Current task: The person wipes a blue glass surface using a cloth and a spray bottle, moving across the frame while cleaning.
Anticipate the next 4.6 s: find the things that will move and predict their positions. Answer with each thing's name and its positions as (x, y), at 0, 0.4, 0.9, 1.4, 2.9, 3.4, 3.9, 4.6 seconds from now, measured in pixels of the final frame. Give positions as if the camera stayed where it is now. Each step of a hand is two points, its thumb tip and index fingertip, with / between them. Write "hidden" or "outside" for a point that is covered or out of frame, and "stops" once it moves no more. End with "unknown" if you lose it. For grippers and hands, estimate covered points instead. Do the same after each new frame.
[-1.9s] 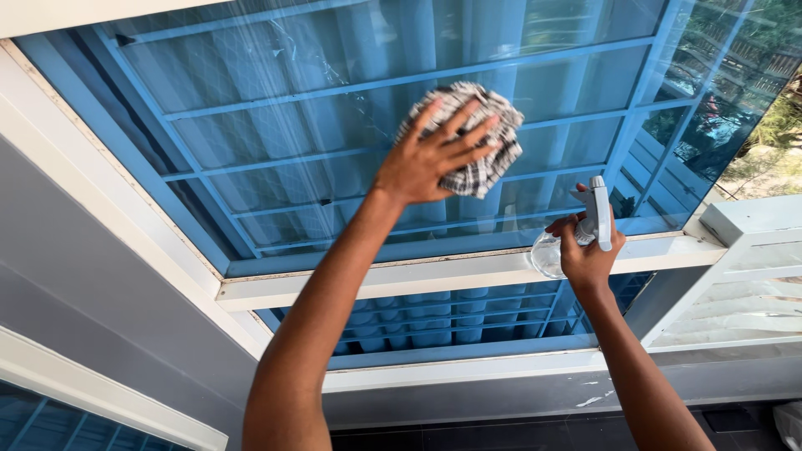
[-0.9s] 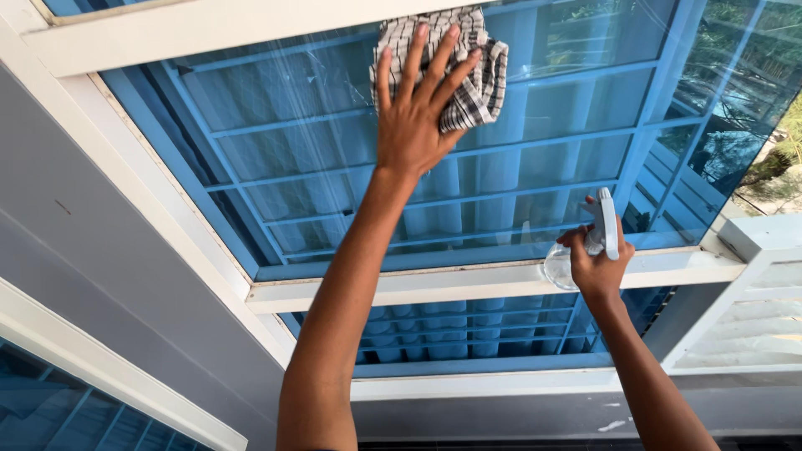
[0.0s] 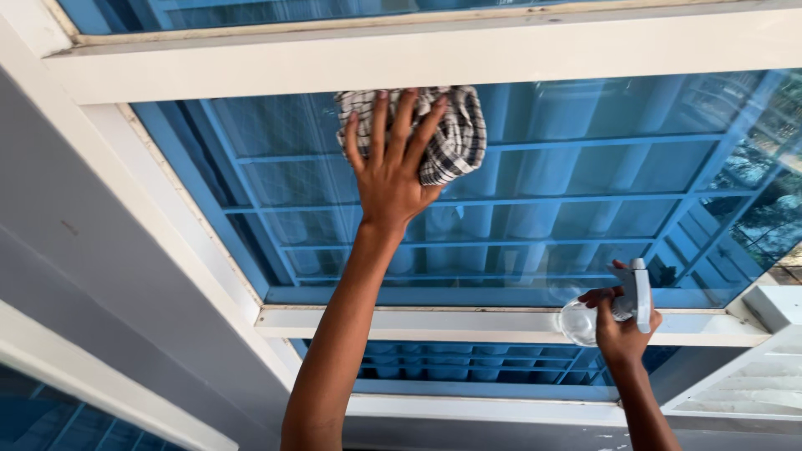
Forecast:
black and white checkered cloth: (416, 133) (318, 135) (478, 197) (497, 182) (605, 179) (620, 224) (652, 207) (614, 232)
clear spray bottle with gray trigger: (605, 309) (590, 308) (570, 305) (584, 308) (690, 309) (705, 315) (723, 333) (715, 336)
left hand: (465, 167)/(438, 107) (373, 150)/(326, 106) (495, 236)/(504, 192) (519, 237)/(532, 174) (608, 231)/(664, 177) (621, 272)/(673, 219) (661, 259)/(703, 202) (619, 271)/(664, 223)
right hand: (606, 289)/(611, 264) (592, 289)/(597, 262) (569, 287)/(580, 258) (578, 290)/(592, 265) (681, 291)/(688, 264) (704, 296)/(711, 269) (720, 310)/(727, 287) (709, 312)/(713, 294)

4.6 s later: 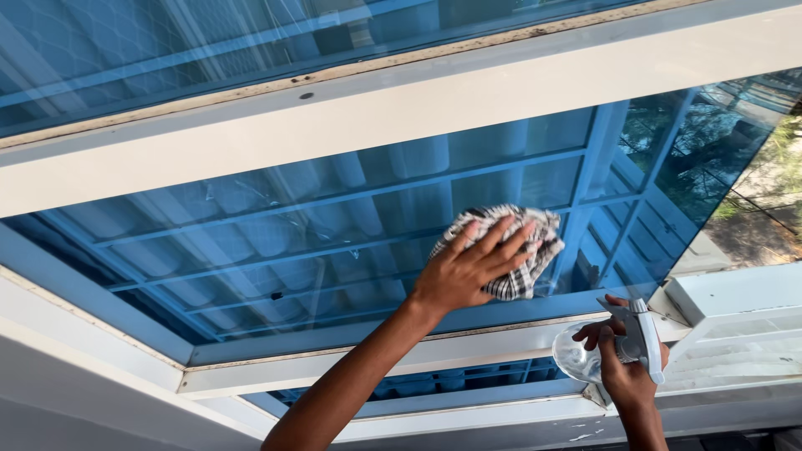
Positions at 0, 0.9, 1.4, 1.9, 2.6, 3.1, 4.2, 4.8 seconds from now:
black and white checkered cloth: (501, 252) (427, 211) (425, 247) (397, 221) (352, 224) (281, 203) (279, 245) (241, 274)
clear spray bottle with gray trigger: (610, 347) (546, 336) (531, 326) (535, 331) (512, 332) (468, 336) stops
left hand: (516, 289)/(540, 242) (460, 242)/(461, 202) (449, 272)/(458, 238) (442, 260)/(426, 211) (395, 260)/(383, 211) (327, 236)/(299, 185) (313, 277)/(308, 234) (268, 300)/(260, 250)
right hand: (603, 322)/(607, 301) (537, 316)/(538, 291) (524, 309)/(528, 282) (527, 309)/(537, 283) (506, 309)/(514, 285) (463, 308)/(473, 286) (456, 314)/(468, 292) (459, 323)/(468, 299)

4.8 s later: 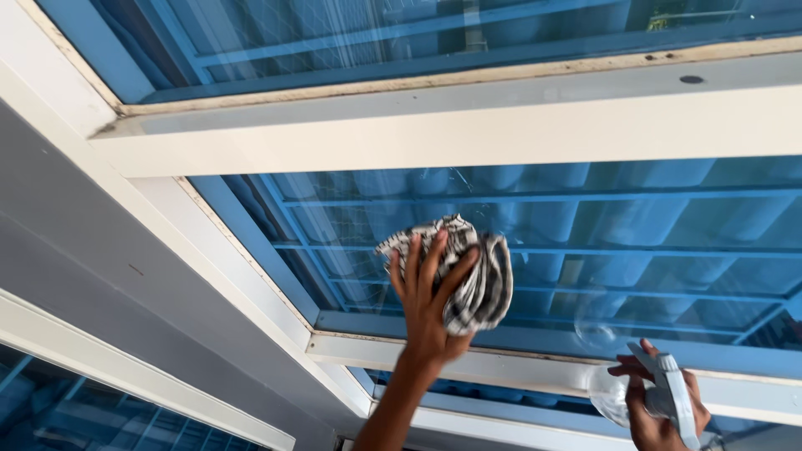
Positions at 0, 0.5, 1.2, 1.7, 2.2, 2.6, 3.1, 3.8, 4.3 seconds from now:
black and white checkered cloth: (451, 273) (449, 326) (421, 321) (446, 318) (466, 335) (474, 351) (583, 337) (509, 214) (485, 195)
clear spray bottle with gray trigger: (643, 396) (547, 410) (468, 383) (438, 375) (418, 391) (426, 395) (391, 379) (344, 358) (309, 350)
left hand: (479, 307)/(471, 253) (412, 323)/(437, 318) (461, 411)/(432, 329) (458, 386)/(419, 330) (426, 364)/(432, 345) (435, 378)/(446, 362) (398, 358)/(407, 346) (335, 336)/(348, 319) (304, 328)/(312, 312)
right hand: (635, 376)/(653, 352) (558, 385)/(539, 351) (462, 387)/(472, 366) (430, 374)/(435, 329) (480, 391)/(488, 363) (531, 377)/(499, 372) (621, 361)/(614, 319) (461, 276)/(481, 220) (427, 223)/(454, 172)

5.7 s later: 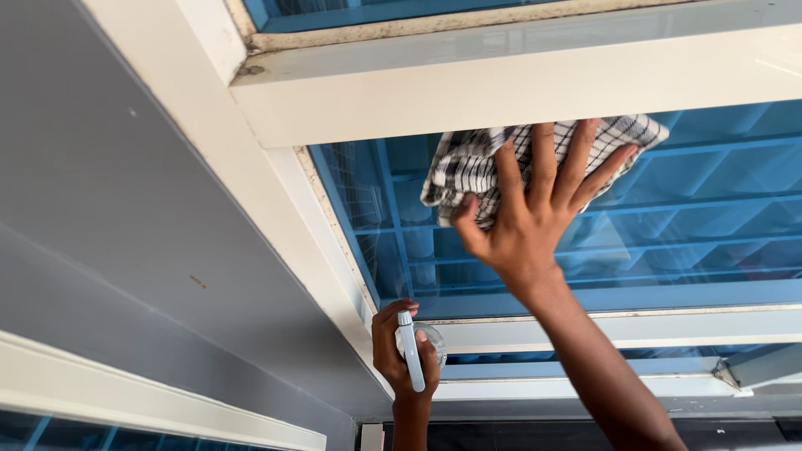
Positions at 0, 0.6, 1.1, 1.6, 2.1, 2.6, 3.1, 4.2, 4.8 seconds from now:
black and white checkered cloth: (533, 165) (530, 168) (692, 149) (658, 181) (781, 105) (637, 158) (538, 230) (556, 155) (466, 229)
clear spray bottle with gray trigger: (419, 348) (428, 355) (436, 351) (480, 345) (507, 335) (513, 339) (505, 340) (466, 337) (472, 343)
left hand: (422, 327)/(413, 313) (433, 332)/(424, 316) (436, 328)/(427, 313) (471, 317)/(458, 305) (495, 309)/(483, 296) (500, 316)/(484, 301) (497, 313)/(483, 298) (472, 314)/(462, 297) (478, 320)/(466, 300)
right hand: (466, 192)/(506, 136) (470, 181)/(509, 130) (624, 170)/(664, 102) (565, 233)/(591, 183) (689, 149)/(702, 92) (581, 216)/(574, 168) (515, 268)/(496, 241) (496, 197)/(487, 144) (449, 262)/(415, 244)

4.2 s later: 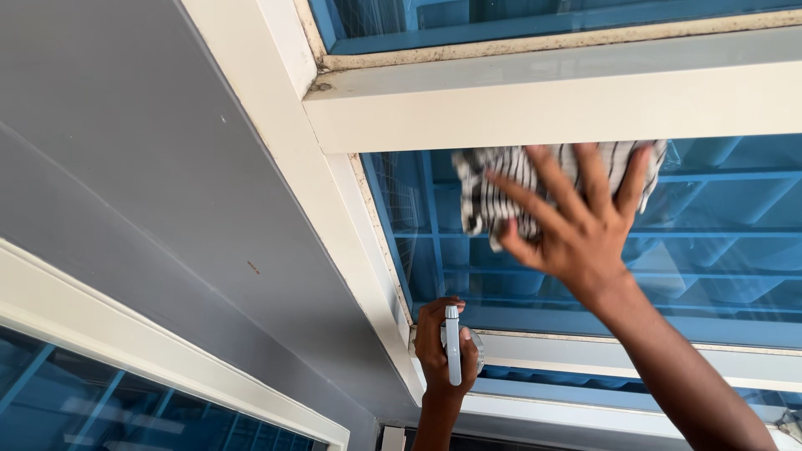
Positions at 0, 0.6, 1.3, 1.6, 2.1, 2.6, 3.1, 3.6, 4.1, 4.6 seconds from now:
black and white checkered cloth: (558, 190) (468, 247) (441, 215) (429, 189) (449, 238) (647, 151) (588, 210) (484, 240) (428, 238) (426, 202)
clear spray bottle with gray trigger: (456, 346) (460, 352) (462, 358) (462, 359) (462, 363) (454, 372) (451, 385) (411, 401) (393, 410) (404, 405)
left hand: (465, 325)/(458, 309) (469, 332)/(461, 312) (469, 338)/(459, 317) (468, 339)/(458, 318) (468, 343)/(459, 324) (454, 349)/(452, 333) (452, 357)/(451, 347) (407, 373)/(399, 357) (387, 381)/(382, 367) (399, 377)/(397, 364)
right hand: (498, 221)/(495, 173) (450, 275)/(419, 255) (421, 245)/(390, 218) (410, 208)/(381, 169) (433, 274)/(406, 242) (635, 178)/(678, 135) (541, 248)/(566, 209) (446, 277)/(441, 238) (399, 282)/(395, 253) (397, 253)/(390, 221)

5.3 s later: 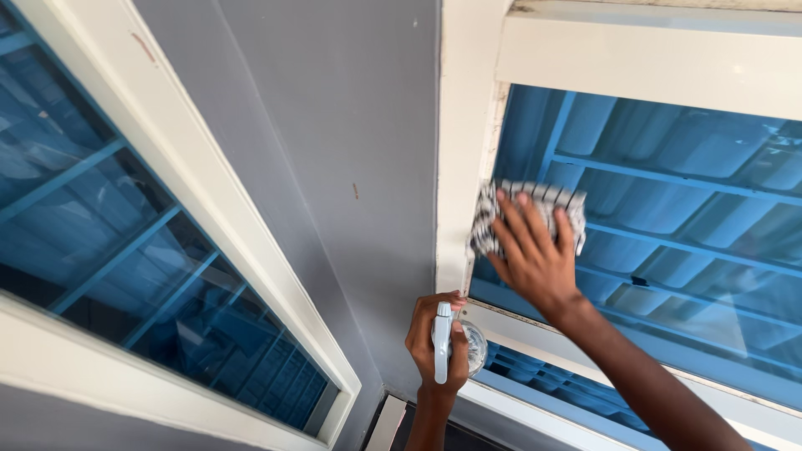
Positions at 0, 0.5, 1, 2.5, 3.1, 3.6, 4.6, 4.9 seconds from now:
black and white checkered cloth: (529, 220) (547, 160) (510, 266) (584, 147) (532, 214) outside (678, 254) (575, 294)
clear spray bottle with gray trigger: (454, 345) (455, 345) (452, 342) (430, 322) (437, 323) (434, 320) (418, 273) (442, 284)
left hand: (459, 320)/(458, 306) (461, 319)/(460, 306) (460, 317)/(457, 306) (441, 304)/(443, 291) (449, 301)/(452, 291) (445, 295)/(449, 284) (434, 262)/(442, 256) (461, 275)/(469, 267)
right hand: (486, 252)/(497, 218) (482, 196)/(506, 160) (482, 290)/(479, 255) (493, 171)/(549, 125) (483, 242)/(503, 198) (682, 212)/outside (612, 247)/(684, 249) (518, 294)/(560, 283)

